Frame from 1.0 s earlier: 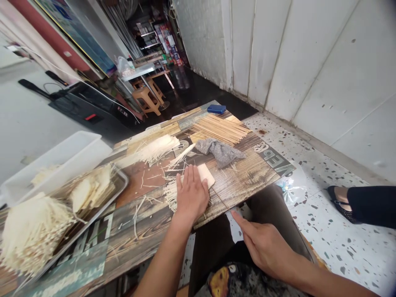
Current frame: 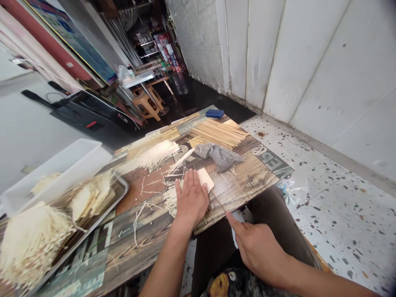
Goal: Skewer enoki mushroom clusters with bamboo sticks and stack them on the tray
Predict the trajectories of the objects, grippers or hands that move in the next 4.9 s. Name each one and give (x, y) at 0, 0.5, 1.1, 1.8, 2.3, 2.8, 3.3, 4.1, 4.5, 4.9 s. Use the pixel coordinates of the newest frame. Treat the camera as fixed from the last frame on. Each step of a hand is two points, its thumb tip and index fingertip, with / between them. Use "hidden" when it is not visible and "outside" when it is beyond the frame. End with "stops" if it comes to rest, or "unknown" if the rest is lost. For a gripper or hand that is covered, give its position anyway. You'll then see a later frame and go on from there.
left hand: (203, 184)/(195, 171) (212, 200)/(204, 181) (213, 200)/(206, 181) (213, 200)/(206, 181) (210, 196)/(198, 177) unknown
right hand: (240, 234)/(226, 213) (240, 233)/(226, 212) (240, 233)/(224, 214) (232, 229)/(219, 208) (234, 226)/(225, 206) (239, 234)/(222, 212) (231, 225)/(217, 206) (235, 239)/(220, 214) (235, 234)/(219, 212) (237, 234)/(221, 210)

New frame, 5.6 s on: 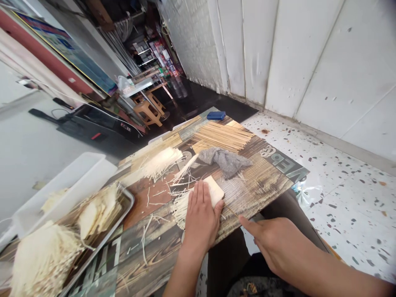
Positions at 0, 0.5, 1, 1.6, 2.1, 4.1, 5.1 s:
flat enoki mushroom cluster: (200, 198) (201, 198) (200, 199) (200, 199) (200, 198) (199, 199) (173, 194)
thin bamboo skewer: (234, 214) (232, 216) (231, 216) (227, 206) (225, 208) hidden (187, 220)
right hand: (260, 238)/(238, 217) (257, 246)/(236, 221) (253, 249)/(233, 222) (247, 230)/(230, 210) (240, 224)/(234, 223) unknown

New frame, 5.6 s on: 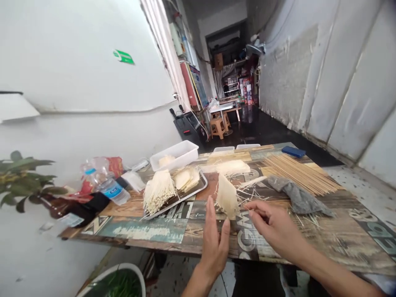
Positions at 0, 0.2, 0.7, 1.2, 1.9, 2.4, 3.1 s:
flat enoki mushroom cluster: (226, 196) (217, 192) (209, 215) (182, 146) (182, 159) (195, 173) (184, 173)
thin bamboo skewer: (242, 207) (227, 200) (217, 210) (189, 150) (187, 149) (184, 157) (165, 177)
left hand: (224, 220)/(212, 199) (207, 219)/(204, 203) (208, 225)/(214, 216) (201, 216)/(206, 213) (198, 219)/(200, 208) (191, 173)/(191, 174) (178, 174)/(177, 173)
right hand: (250, 210)/(243, 212) (237, 205)/(233, 209) (233, 206)/(233, 214) (200, 155)/(200, 157) (196, 147)/(194, 150) (190, 148)/(193, 154) (229, 181)/(219, 180)

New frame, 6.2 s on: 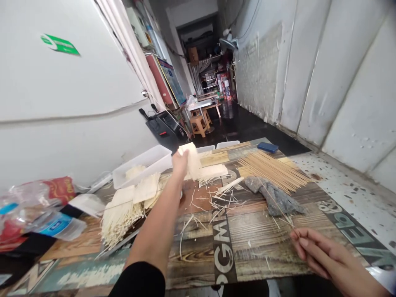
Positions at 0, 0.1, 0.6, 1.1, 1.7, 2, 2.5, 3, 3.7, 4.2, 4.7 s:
flat enoki mushroom cluster: (192, 161) (187, 164) (225, 203) (236, 219) (235, 214) (232, 218) (229, 222) (228, 219) (235, 217) (257, 232) (260, 227)
flat enoki mushroom cluster: hidden hidden hidden hidden hidden hidden hidden hidden (216, 207) (228, 207) (231, 213)
thin bamboo skewer: (283, 214) (281, 222) (284, 246) (289, 254) (302, 281) (284, 261) (278, 251) (271, 237) (304, 241) (325, 274) (310, 257)
left hand: (189, 148)/(188, 148) (183, 151)/(183, 151) (226, 208)/(231, 197) (241, 238)/(246, 228) (232, 222)/(235, 215) (228, 207)/(227, 204) (241, 208)/(242, 205) (240, 210)/(237, 205) (232, 206)/(226, 202) (267, 211)/(266, 199) (267, 246)/(267, 222)
right hand: (297, 238)/(292, 241) (298, 243)/(291, 247) (301, 263)/(290, 264) (316, 285)/(304, 283) outside (319, 279)/(301, 282) (307, 265)/(294, 269) (295, 248)/(282, 247) (344, 280)/(320, 263) outside outside/(326, 281)

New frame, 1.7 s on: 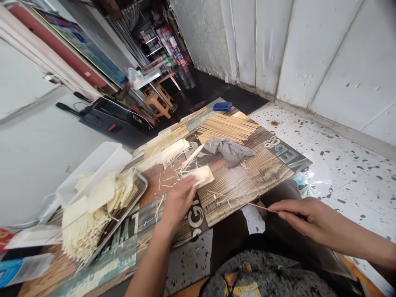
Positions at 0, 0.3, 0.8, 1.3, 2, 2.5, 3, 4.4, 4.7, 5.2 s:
flat enoki mushroom cluster: (198, 179) (196, 183) (196, 187) (194, 185) (188, 182) (218, 185) (221, 180) stops
flat enoki mushroom cluster: hidden hidden hidden hidden (175, 180) (191, 175) (193, 179) stops
thin bamboo skewer: (252, 205) (238, 197) (234, 192) (230, 184) (255, 176) (268, 192) (258, 185) (260, 206) stops
left hand: (196, 186)/(199, 180) (188, 176)/(189, 173) (203, 172)/(205, 169) (203, 174)/(201, 170) (180, 174)/(178, 172) (222, 165)/(223, 155) (229, 192)/(227, 174) (231, 183)/(220, 169) (231, 184)/(220, 169) unknown
right hand: (277, 213)/(265, 212) (262, 198)/(251, 205) (254, 192)/(247, 199) (246, 184)/(239, 188) (279, 191)/(267, 186) (298, 214)/(283, 208) (286, 216)/(269, 196) (301, 240)/(277, 219) stops

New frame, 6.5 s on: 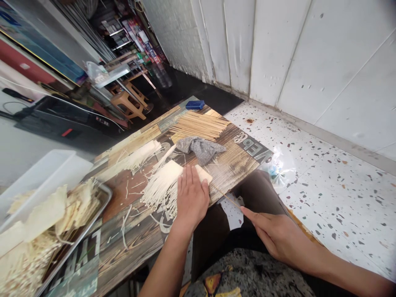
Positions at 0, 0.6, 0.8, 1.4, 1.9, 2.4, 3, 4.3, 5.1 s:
flat enoki mushroom cluster: (194, 181) (193, 181) (195, 182) (188, 186) stops
thin bamboo skewer: (227, 197) (225, 198) (227, 197) (226, 198) (223, 197) (221, 196) (218, 193) stops
left hand: (205, 181)/(194, 168) (204, 180)/(193, 167) (203, 184)/(194, 168) (218, 198)/(206, 178) (218, 197)/(206, 178) (218, 197)/(206, 178) (214, 197)/(200, 175) (212, 189)/(197, 168) (213, 189)/(196, 169)
right hand: (258, 224)/(238, 209) (253, 224)/(233, 208) (255, 221)/(236, 207) (253, 221)/(236, 208) (249, 220)/(233, 207) (244, 219)/(228, 205) (239, 214)/(225, 200) (236, 213)/(220, 197) (239, 212)/(223, 199)

